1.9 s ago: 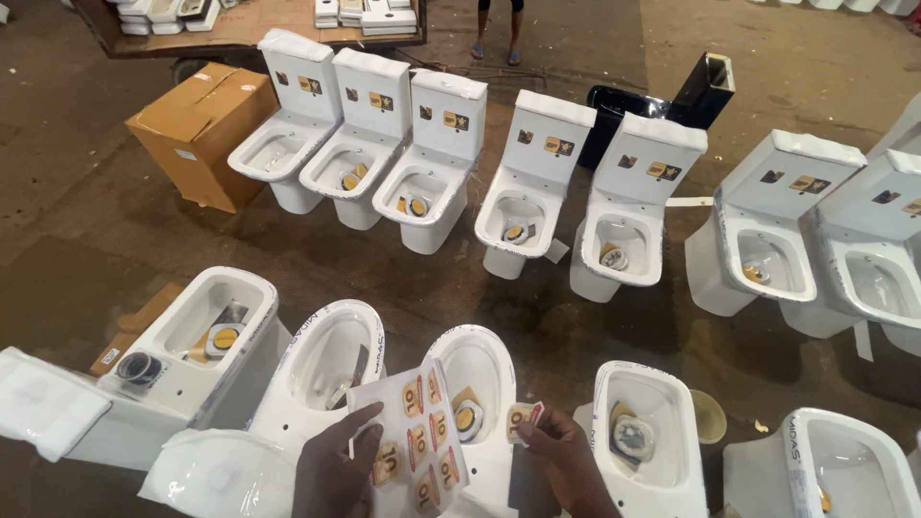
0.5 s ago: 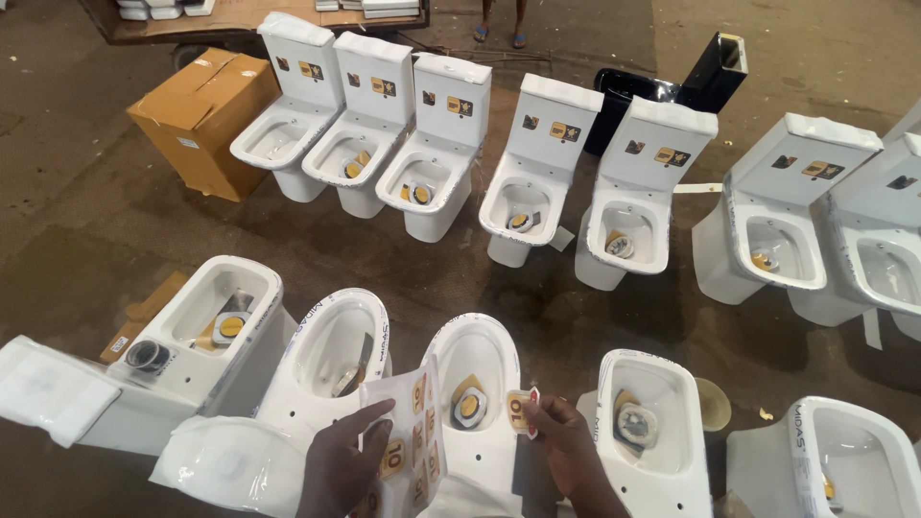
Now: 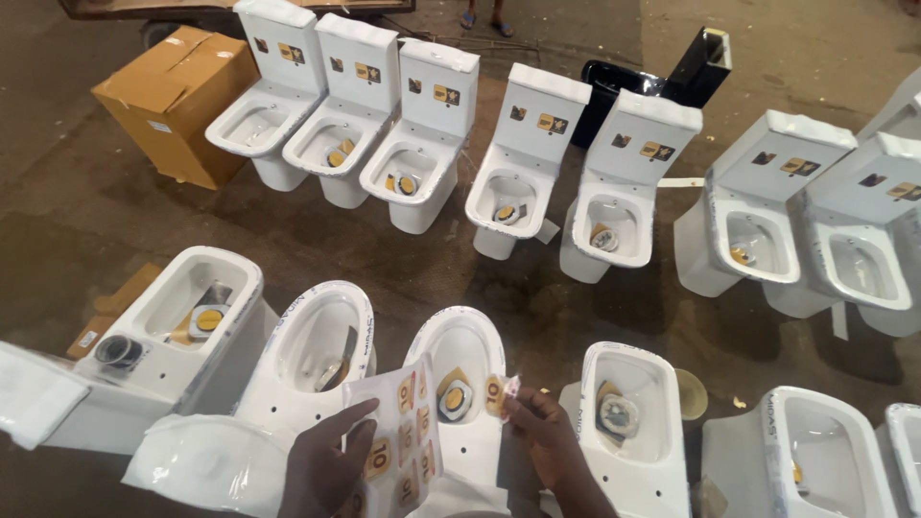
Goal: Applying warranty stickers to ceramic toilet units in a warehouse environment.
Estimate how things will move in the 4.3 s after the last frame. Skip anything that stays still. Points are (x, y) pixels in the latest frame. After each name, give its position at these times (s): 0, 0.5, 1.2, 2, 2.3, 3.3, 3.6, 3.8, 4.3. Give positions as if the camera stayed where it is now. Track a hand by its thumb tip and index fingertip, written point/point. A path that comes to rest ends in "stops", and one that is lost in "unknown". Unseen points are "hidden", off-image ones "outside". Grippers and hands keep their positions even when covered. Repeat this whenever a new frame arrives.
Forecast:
warranty sticker sheets: (399, 437) (399, 443) (397, 443) (398, 444) (401, 441) outside outside outside outside
yellow 10-year warranty sticker: (499, 394) (492, 399) (491, 398) (493, 399) (504, 404) (522, 365) (516, 411) (511, 458) outside
left hand: (371, 428)/(371, 404) (373, 431)/(374, 408) (376, 431)/(378, 408) (372, 433)/(374, 409) (369, 430)/(373, 407) outside/(382, 498) outside outside outside
right hand: (511, 407)/(508, 400) (506, 420)/(502, 409) (505, 418)/(500, 407) (510, 414)/(502, 406) (509, 408)/(506, 406) (548, 365)/(539, 358) (562, 280)/(551, 280) (480, 396)/(474, 397) outside

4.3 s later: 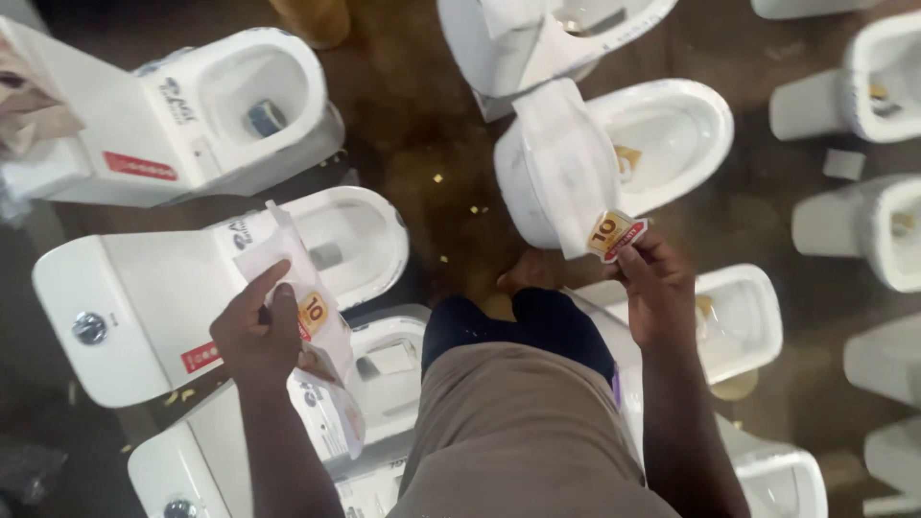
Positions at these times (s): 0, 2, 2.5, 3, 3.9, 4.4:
warranty sticker sheets: (305, 317) hidden hidden (432, 347) (414, 421) (463, 410)
yellow 10-year warranty sticker: (613, 235) (552, 307) (551, 317) (578, 300) (571, 312) (531, 284)
right hand: (626, 253)/(620, 242) (570, 318)/(565, 306) (570, 326)/(567, 318) (600, 312)/(594, 299) (596, 322)/(586, 316) (542, 294)/(538, 283)

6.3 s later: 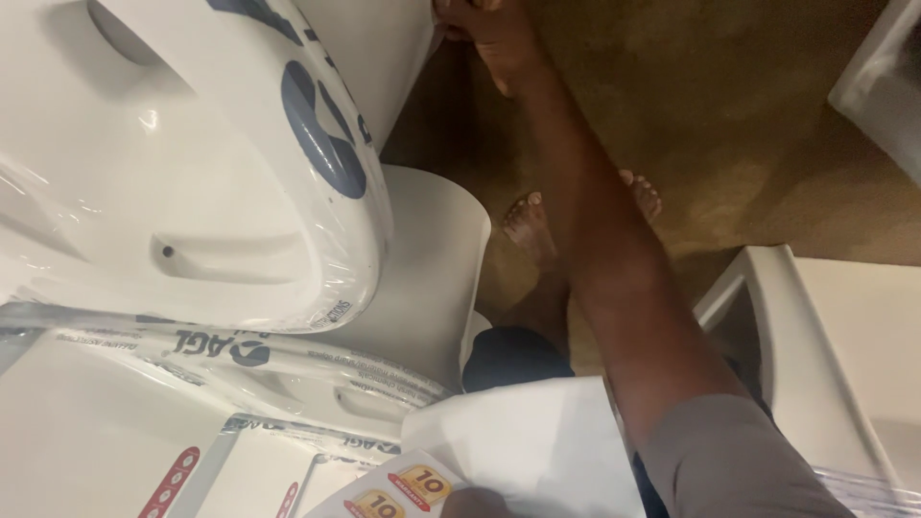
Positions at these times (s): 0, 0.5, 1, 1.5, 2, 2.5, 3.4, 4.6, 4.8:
right hand: (441, 4)/(444, 6) (448, 0)/outside (459, 58)/(442, 33) outside outside outside outside outside outside

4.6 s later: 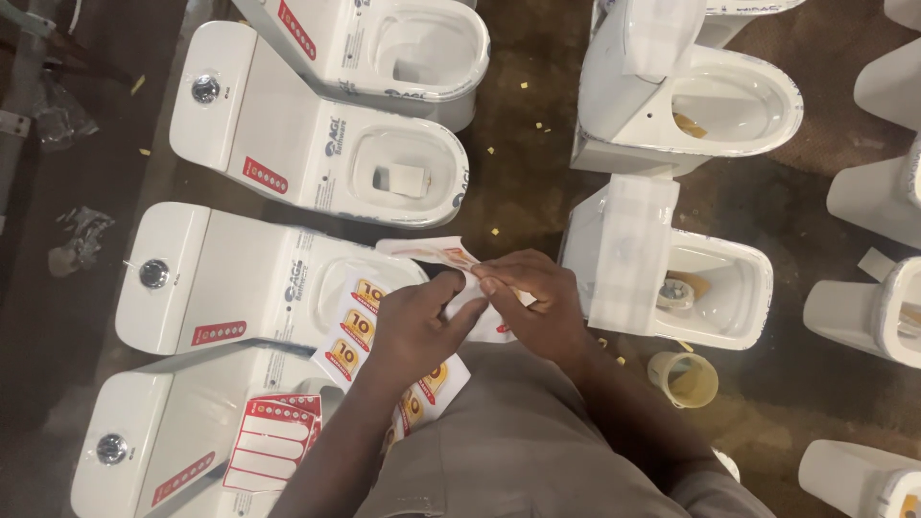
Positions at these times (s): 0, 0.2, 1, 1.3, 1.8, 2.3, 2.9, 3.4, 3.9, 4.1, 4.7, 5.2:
warranty sticker sheets: (403, 309) (400, 312) (394, 319) (408, 315) (414, 281) (414, 269) (351, 314) (358, 312) (364, 315) (347, 273) (372, 247) (374, 248)
yellow 10-year warranty sticker: hidden hidden hidden (479, 268) (491, 252) (493, 252) (465, 261) (453, 272) (507, 268) (488, 259) (456, 246) (435, 238)
left hand: (483, 304)/(457, 300) (479, 304)/(463, 281) (460, 293)/(449, 271) (451, 291)/(447, 264) (416, 266)/(410, 234) (399, 260)/(396, 233) (430, 267)/(444, 246) (421, 281)/(435, 256) (437, 286)/(439, 274) (409, 253)/(405, 230) (398, 261)/(387, 232) (395, 264)/(385, 234)
right hand: (489, 284)/(480, 271) (491, 281)/(485, 274) (470, 280)/(469, 269) (482, 267)/(477, 267) (512, 255)/(507, 254) (517, 261)/(510, 263) (455, 271)/(456, 267) (460, 268)/(460, 265) (511, 254)/(511, 257) (493, 247)/(494, 249) unknown

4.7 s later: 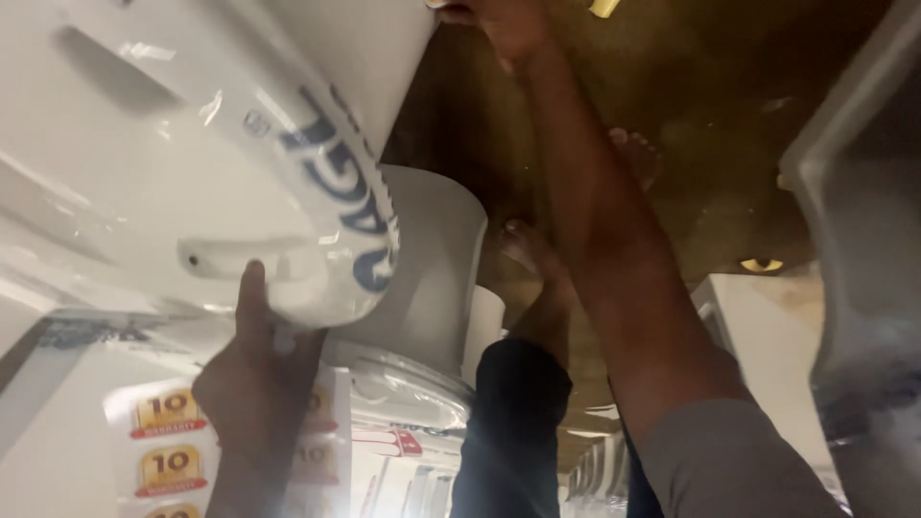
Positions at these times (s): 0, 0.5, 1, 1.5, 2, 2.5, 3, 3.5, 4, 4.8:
warranty sticker sheets: (216, 446) (228, 427) (240, 433) (269, 461) outside outside outside outside outside outside
yellow 10-year warranty sticker: (479, 53) outside outside outside hidden hidden hidden hidden hidden hidden
left hand: (327, 327)/(249, 268) (328, 325)/(251, 266) (330, 324)/(263, 264) (353, 304)/(283, 253) outside outside outside outside outside outside

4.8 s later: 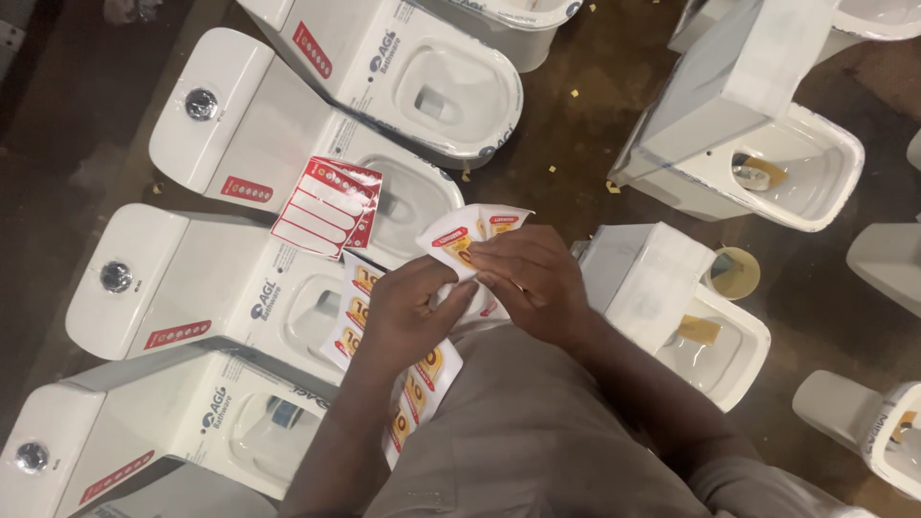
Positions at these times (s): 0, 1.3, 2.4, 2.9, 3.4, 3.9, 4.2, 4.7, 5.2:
warranty sticker sheets: (424, 302) (422, 305) (371, 312) (368, 244) (394, 136) (403, 131) (406, 133) (400, 145) (398, 149)
yellow 10-year warranty sticker: hidden (483, 249) (470, 228) (533, 207) (494, 182) (487, 154) (482, 155) (469, 161) (491, 144)
left hand: (473, 290)/(457, 284) (454, 251)/(428, 232) (450, 255)/(456, 228) (441, 211)/(452, 200) (447, 161)/(439, 131) (427, 174)/(422, 148) (427, 173)/(422, 147) (422, 180)/(417, 153) (425, 182)/(416, 155)
right hand: (481, 277)/(477, 259) (516, 242)/(506, 240) (501, 219)/(505, 203) (544, 206)/(540, 207) (498, 179)/(498, 182) (494, 150)/(495, 151) (486, 151)/(484, 154) (466, 174)/(464, 178) (492, 151)/(493, 145)

